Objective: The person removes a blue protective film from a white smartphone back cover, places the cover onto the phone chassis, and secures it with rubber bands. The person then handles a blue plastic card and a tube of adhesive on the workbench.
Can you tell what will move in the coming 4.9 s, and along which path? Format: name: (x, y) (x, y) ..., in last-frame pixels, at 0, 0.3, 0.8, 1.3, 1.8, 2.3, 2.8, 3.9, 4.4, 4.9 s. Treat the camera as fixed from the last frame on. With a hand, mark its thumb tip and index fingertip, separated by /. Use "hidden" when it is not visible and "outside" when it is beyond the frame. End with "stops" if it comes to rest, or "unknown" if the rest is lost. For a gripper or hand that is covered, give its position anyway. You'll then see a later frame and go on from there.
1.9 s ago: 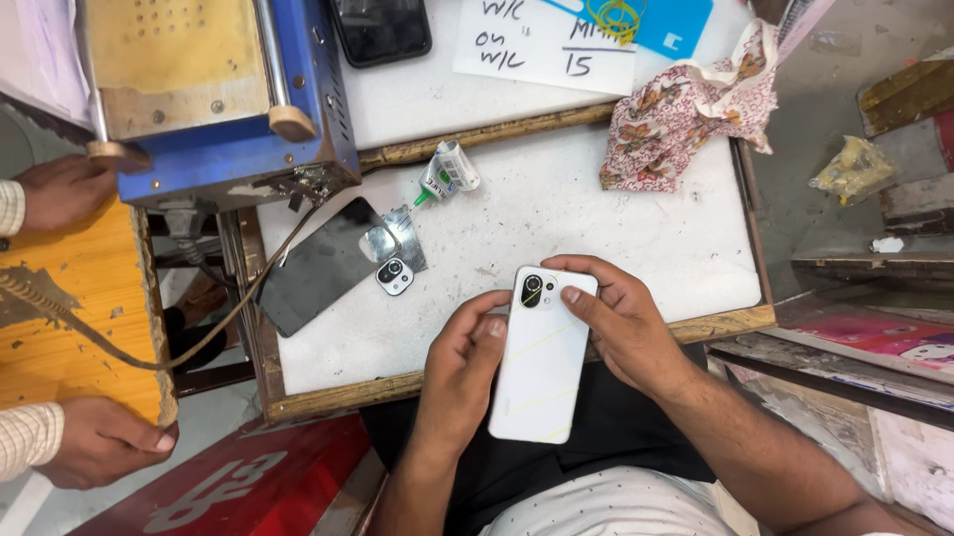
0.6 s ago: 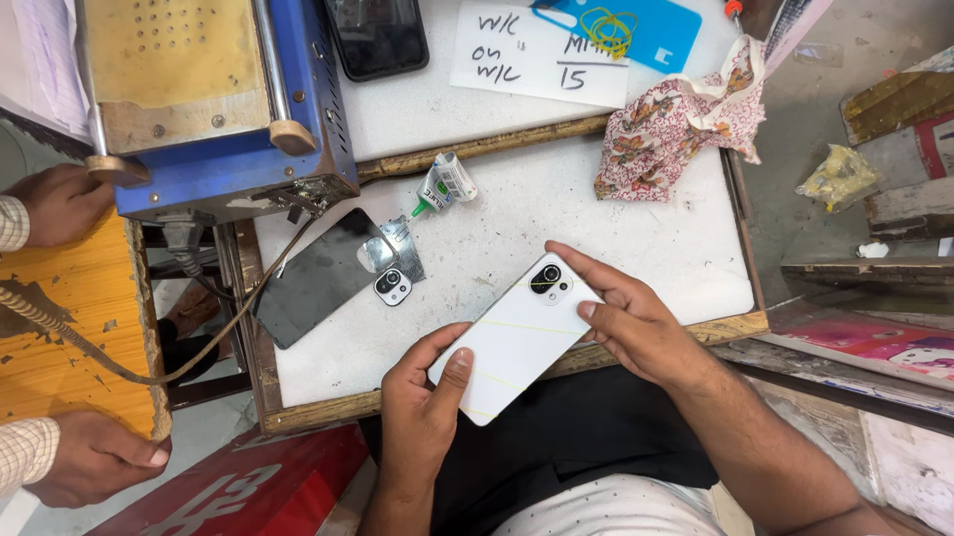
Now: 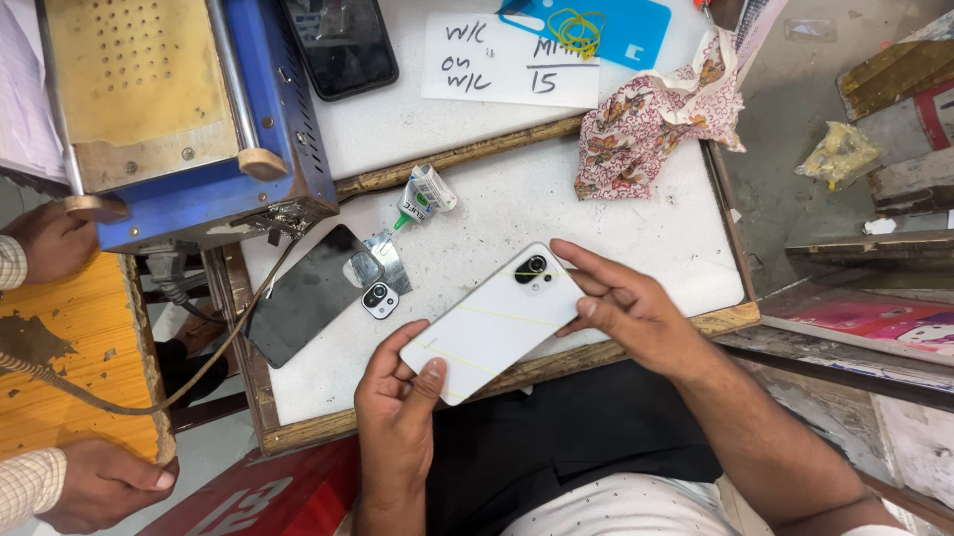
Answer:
white smartphone: (493, 323) (505, 321) (499, 309) (459, 313) (425, 349) (448, 353) (459, 397) (491, 365) (553, 304) (574, 263)
single yellow rubber band: hidden hidden hidden hidden hidden hidden (516, 284) (522, 302) (495, 314) (493, 276)
left hand: (441, 361)/(427, 325) (455, 363)/(439, 336) (455, 360)/(438, 323) (431, 343)/(420, 313) (413, 340)/(409, 303) (439, 347)/(435, 307) (444, 380)/(454, 327) (496, 351)/(492, 316) (454, 335)/(455, 320) (447, 369)/(430, 338)
right hand: (579, 305)/(558, 249) (577, 305)/(560, 268) (572, 274)/(555, 268) (534, 325)/(522, 319) (599, 88)/(598, 65) outside (530, 265)/(526, 272) (546, 320)/(537, 307) (573, 273)/(556, 238) (611, 224)/(609, 208)

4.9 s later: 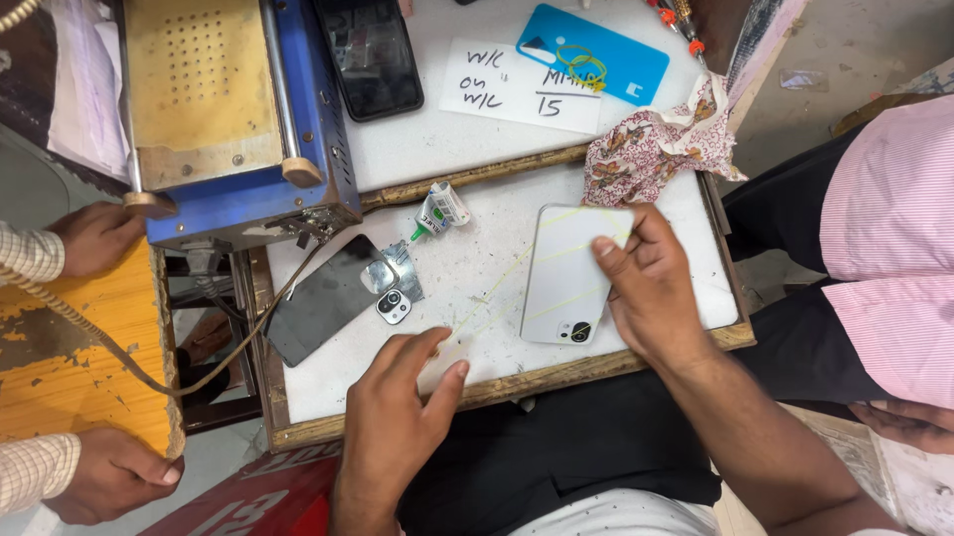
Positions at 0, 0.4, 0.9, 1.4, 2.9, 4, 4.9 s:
white smartphone: (574, 274) (570, 269) (581, 280) (540, 290) (554, 257) (522, 347) (511, 348)
left hand: (453, 368)/(439, 340) (582, 369)/(553, 370) (596, 346)/(557, 318) (496, 331)/(493, 327) (503, 333)/(490, 302) (454, 356)/(458, 349) (460, 350)/(443, 313)
right hand: (607, 238)/(606, 225) (591, 248)/(599, 238) (651, 272)/(577, 207) (559, 289)/(583, 257) (544, 280)/(562, 238) (612, 332)/(596, 296) (586, 326)/(567, 311)

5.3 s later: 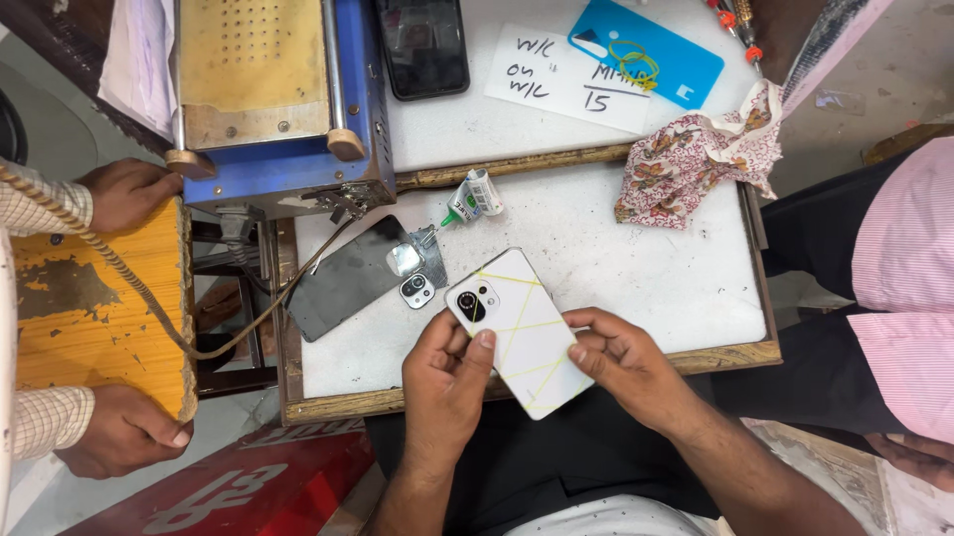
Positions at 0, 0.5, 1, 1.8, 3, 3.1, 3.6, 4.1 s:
white smartphone: (522, 332) (688, 273) (750, 246) (900, 234) hidden hidden hidden hidden
large black smartphone: (423, 43) (423, 43) (423, 43) (423, 43) (423, 43) (415, 15) outside outside
left hand: (491, 334)/(487, 300) (494, 321)/(506, 306) (503, 332)/(514, 319) (520, 341)/(526, 328) (489, 111)/(430, 39) (479, 104)/(426, 32) (572, 32)/outside outside
right hand: (574, 348)/(554, 329) (699, 254)/(650, 232) (851, 221)/(734, 171) outside/(876, 183) (704, 276)/(684, 266) (707, 277)/(687, 269) (705, 278)/(684, 267) (701, 282)/(676, 274)

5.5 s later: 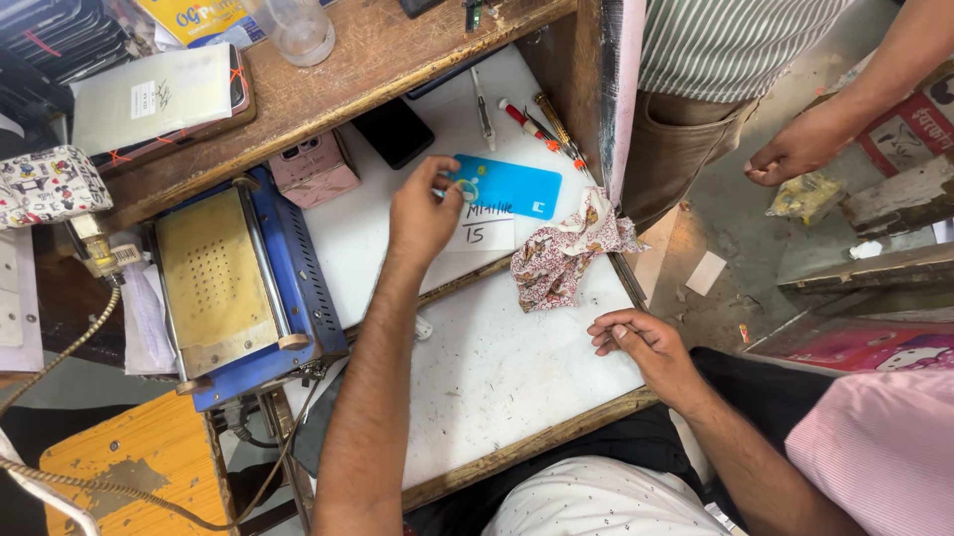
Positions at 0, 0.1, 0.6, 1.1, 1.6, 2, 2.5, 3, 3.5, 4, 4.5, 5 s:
bunch of yellow rubber bands: (464, 189) (450, 184) (406, 154) (353, 119) (288, 76) stops
blue protective film: (507, 188) (507, 188) (507, 188) (507, 188) (513, 177) (486, 181) (478, 254) (497, 249) outside outside outside outside
white handwritten paper: (477, 229) (477, 229) (477, 229) (477, 229) (477, 229) (482, 239) (477, 240) (487, 224) (331, 525) outside (204, 532) outside
left hand: (455, 187)/(452, 166) (448, 178)/(448, 162) (481, 163)/(485, 150) (297, 76)/(309, 26) (460, 200)/(469, 165) (422, 194)/(431, 175) (424, 276)/(421, 271) (457, 289)/(456, 279) outside outside outside outside
right hand: (616, 330)/(598, 325) (618, 331)/(600, 326) (624, 331)/(605, 326) (623, 329)/(605, 324) (621, 328)/(603, 323) (622, 324)/(603, 320) (623, 316)/(606, 313) (629, 315)/(612, 311) (634, 310)/(618, 309) (626, 319)/(614, 322) (628, 320)/(613, 321) (628, 311)/(614, 313)

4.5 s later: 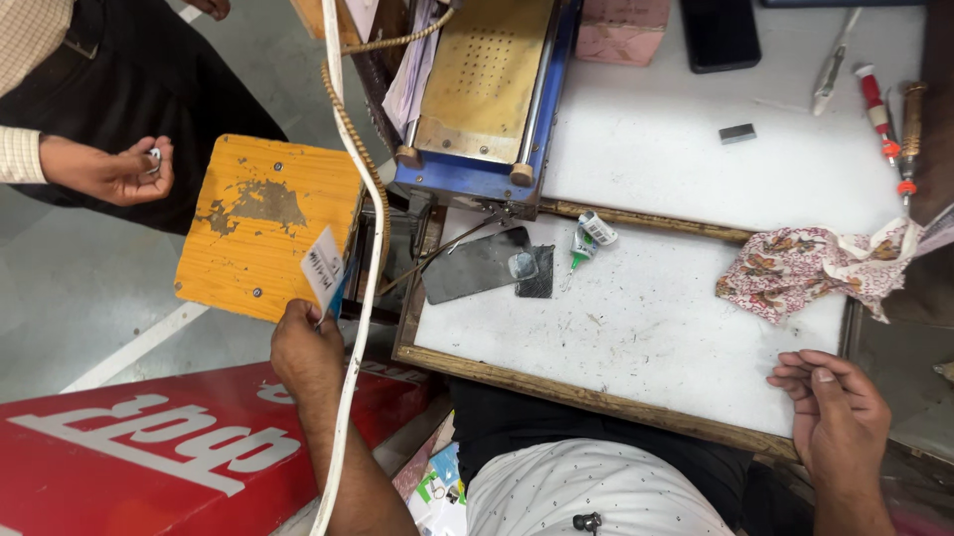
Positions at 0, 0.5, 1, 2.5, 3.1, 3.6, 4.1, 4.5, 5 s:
blue protective film: (337, 293) (341, 328) hidden hidden hidden hidden hidden hidden hidden
white handwritten paper: (322, 268) (338, 303) hidden hidden hidden hidden hidden hidden hidden
adhesive tube with green nozzle: (592, 235) (592, 235) (592, 235) (597, 241) (701, 301) (674, 289) (830, 74) stops
small grey metal blade: (736, 132) (736, 132) (736, 132) (736, 132) (736, 132) (736, 132) (737, 126) (715, 153) hidden
left hand: (329, 318)/(315, 314) (334, 351)/(323, 344) (365, 334)/(362, 325) (611, 264)/(603, 238) (683, 268)/(681, 225) (731, 300)/(721, 258) (751, 136)/(753, 106) (723, 149)/(721, 136) (489, 197)/(488, 184)
right hand: (821, 370)/(801, 361) (830, 362)/(811, 354) (826, 361)/(807, 353) (795, 374)/(778, 359) (728, 305)/(724, 271) (753, 300)/(748, 267) (759, 299)/(800, 261) (760, 296)/(792, 260) (763, 292)/(784, 260)

